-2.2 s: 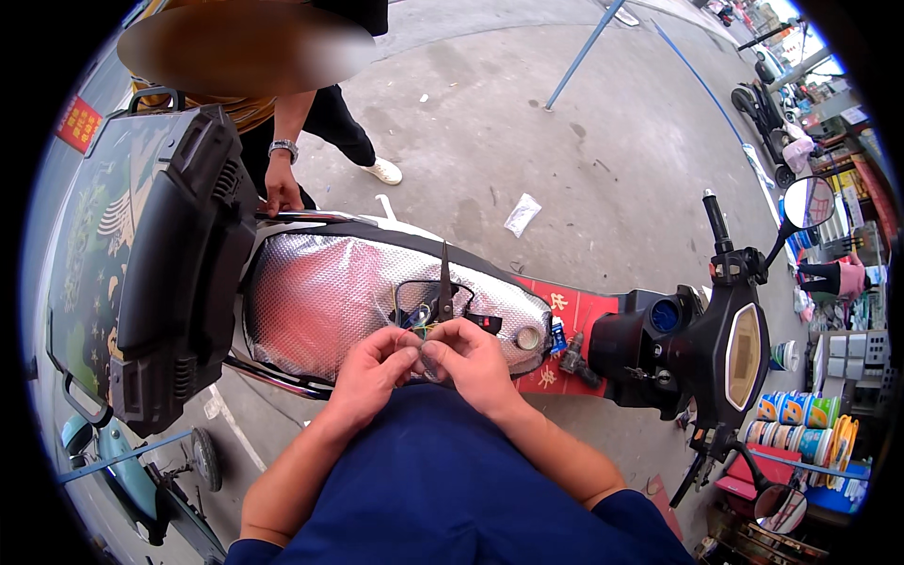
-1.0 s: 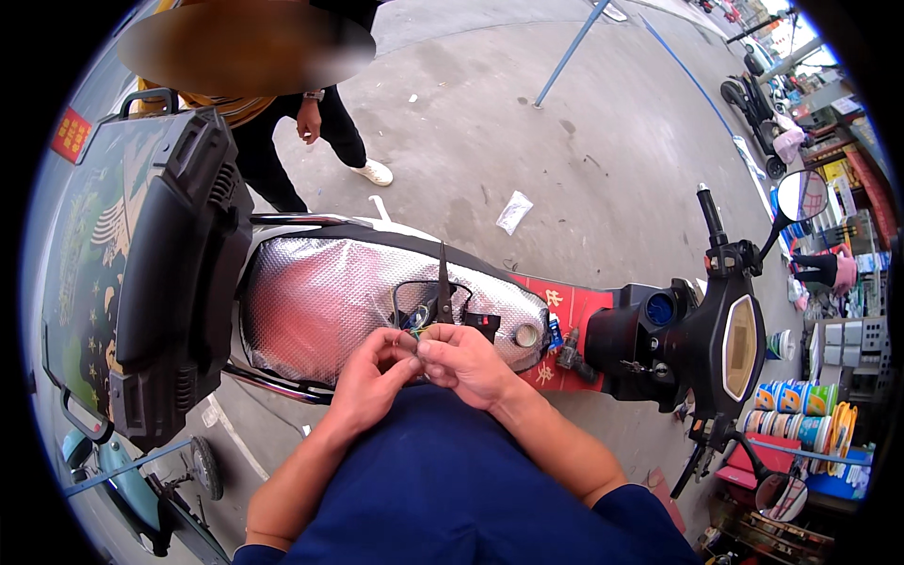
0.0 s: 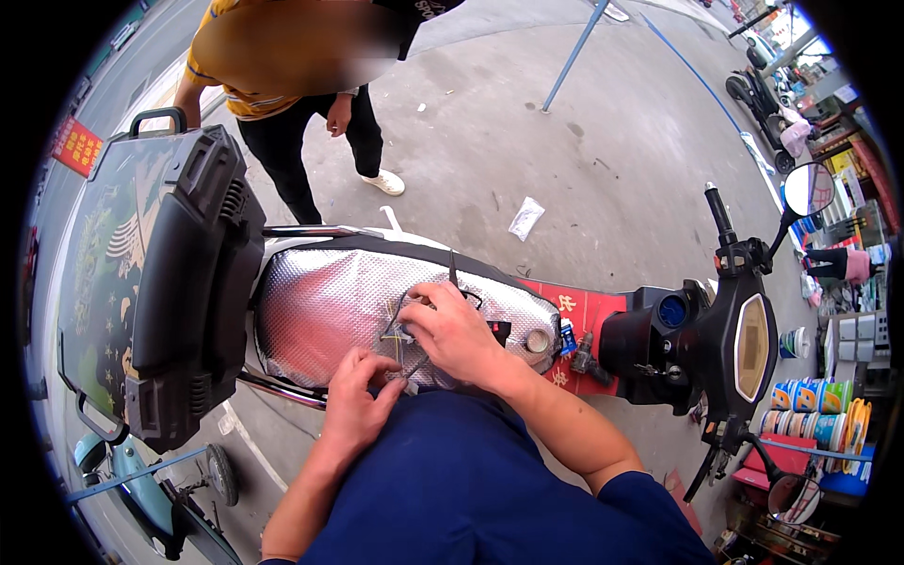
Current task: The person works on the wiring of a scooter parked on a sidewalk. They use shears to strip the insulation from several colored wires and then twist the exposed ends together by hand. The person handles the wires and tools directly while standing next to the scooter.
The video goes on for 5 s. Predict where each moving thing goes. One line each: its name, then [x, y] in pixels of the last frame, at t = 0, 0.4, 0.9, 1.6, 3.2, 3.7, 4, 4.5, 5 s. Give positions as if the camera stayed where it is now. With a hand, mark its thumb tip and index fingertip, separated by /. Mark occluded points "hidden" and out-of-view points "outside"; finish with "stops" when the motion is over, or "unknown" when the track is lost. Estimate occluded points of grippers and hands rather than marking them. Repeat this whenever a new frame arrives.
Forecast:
bundle of thin colored wires: [403, 347] [398, 355] [422, 350] [425, 348] [430, 338] [435, 339] [438, 342] [438, 347] [433, 354]
left hand: [402, 383]/[394, 367] [396, 374]/[381, 372] [410, 366]/[417, 355] [421, 369]/[423, 361] [420, 359]/[428, 349] [425, 354]/[427, 344] [436, 362]/[443, 348] [427, 365]/[433, 355] [421, 368]/[427, 359]
right hand: [414, 324]/[408, 312] [402, 335]/[400, 321] [436, 354]/[438, 344] [440, 364]/[438, 353] [439, 347]/[437, 360] [454, 361]/[448, 339] [447, 353]/[455, 364] [454, 371]/[452, 357] [442, 362]/[437, 374]

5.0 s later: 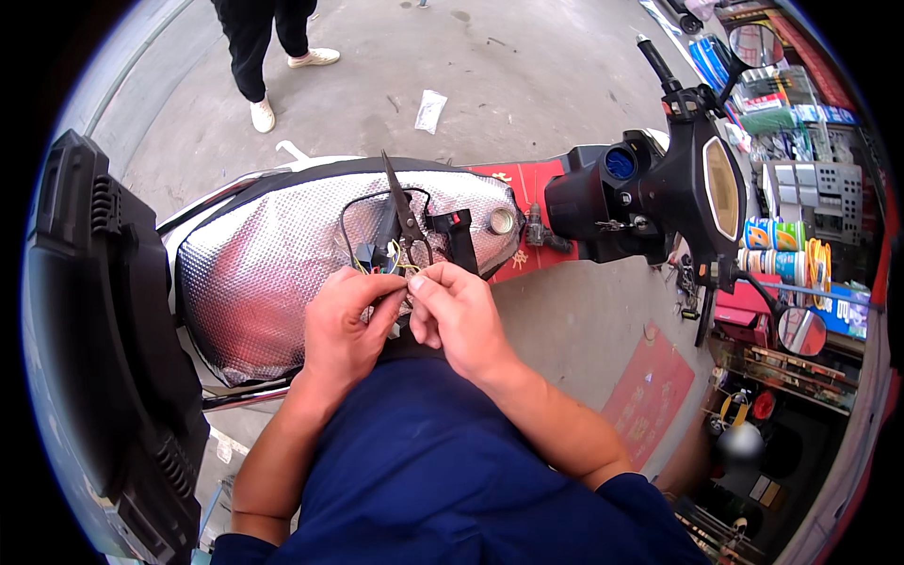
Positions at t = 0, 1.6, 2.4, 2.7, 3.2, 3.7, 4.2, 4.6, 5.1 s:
bundle of thin colored wires: [404, 273] [394, 278] [401, 279] [397, 279] [395, 273] [394, 269] [393, 271] [389, 275] [383, 265]
left hand: [396, 295]/[400, 282] [382, 291]/[382, 283] [388, 287]/[383, 278] [388, 286]/[392, 285] [385, 284]/[390, 280] [386, 280]/[390, 277] [385, 282]/[391, 278] [380, 285]/[381, 278] [373, 284]/[383, 275]
right hand: [418, 278]/[417, 295] [402, 297]/[402, 288] [403, 304]/[399, 306] [403, 295]/[404, 282] [404, 288]/[406, 290] [403, 287]/[407, 279] [404, 285]/[407, 270] [401, 291]/[399, 278] [391, 281]/[391, 265]

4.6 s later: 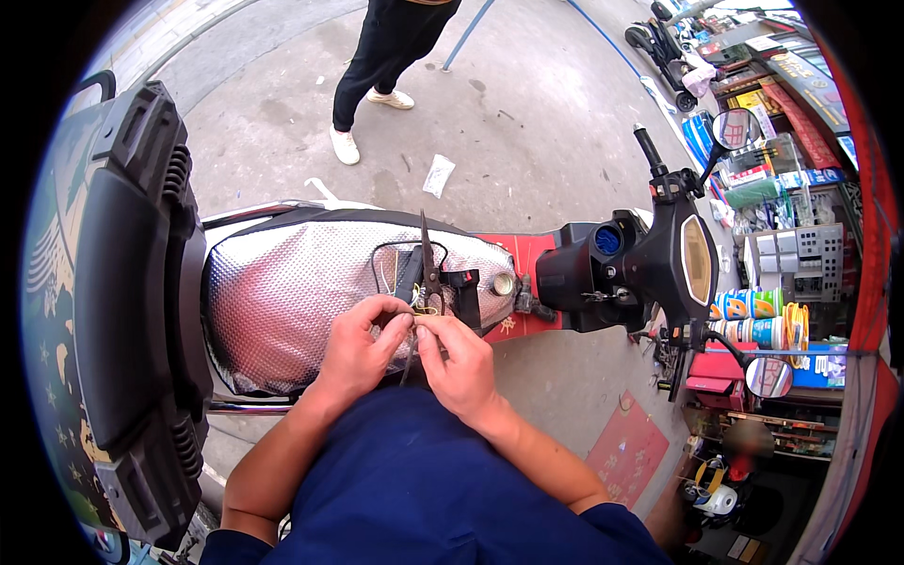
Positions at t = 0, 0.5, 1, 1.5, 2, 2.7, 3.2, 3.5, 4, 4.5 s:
bundle of thin colored wires: [415, 312] [410, 304] [406, 311] [393, 320] [398, 320] [412, 327] [417, 340] [410, 346] [415, 351] [411, 328]
left hand: [405, 320]/[406, 315] [400, 319]/[408, 313] [395, 324]/[400, 326] [383, 333]/[390, 327] [385, 328]/[393, 323] [388, 330]/[393, 328] [408, 332]/[402, 317] [403, 340]/[386, 324] [393, 343]/[392, 343] [405, 337]/[403, 342]
right hand: [425, 327]/[423, 316] [415, 319]/[416, 305] [411, 317]/[414, 310] [403, 324]/[400, 310] [410, 321]/[409, 313] [563, 349]/[587, 316] [761, 531]/[758, 531] [663, 464]/[667, 462] [532, 458]/[537, 453] [418, 333]/[418, 321]

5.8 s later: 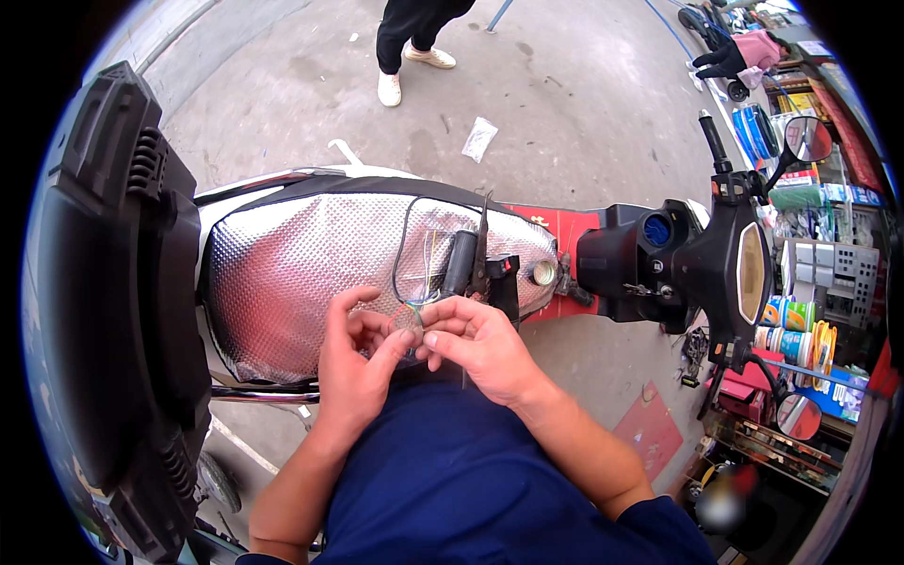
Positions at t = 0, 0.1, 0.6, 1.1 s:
bundle of thin colored wires: [418, 314] [414, 314] [385, 314] [389, 303]
left hand: [406, 333]/[393, 314] [398, 337]/[395, 322] [372, 315]/[377, 311] [372, 311]/[370, 314]
right hand: [431, 336]/[420, 322] [426, 336]/[418, 321] [393, 323]/[388, 311] [406, 316]/[401, 314]

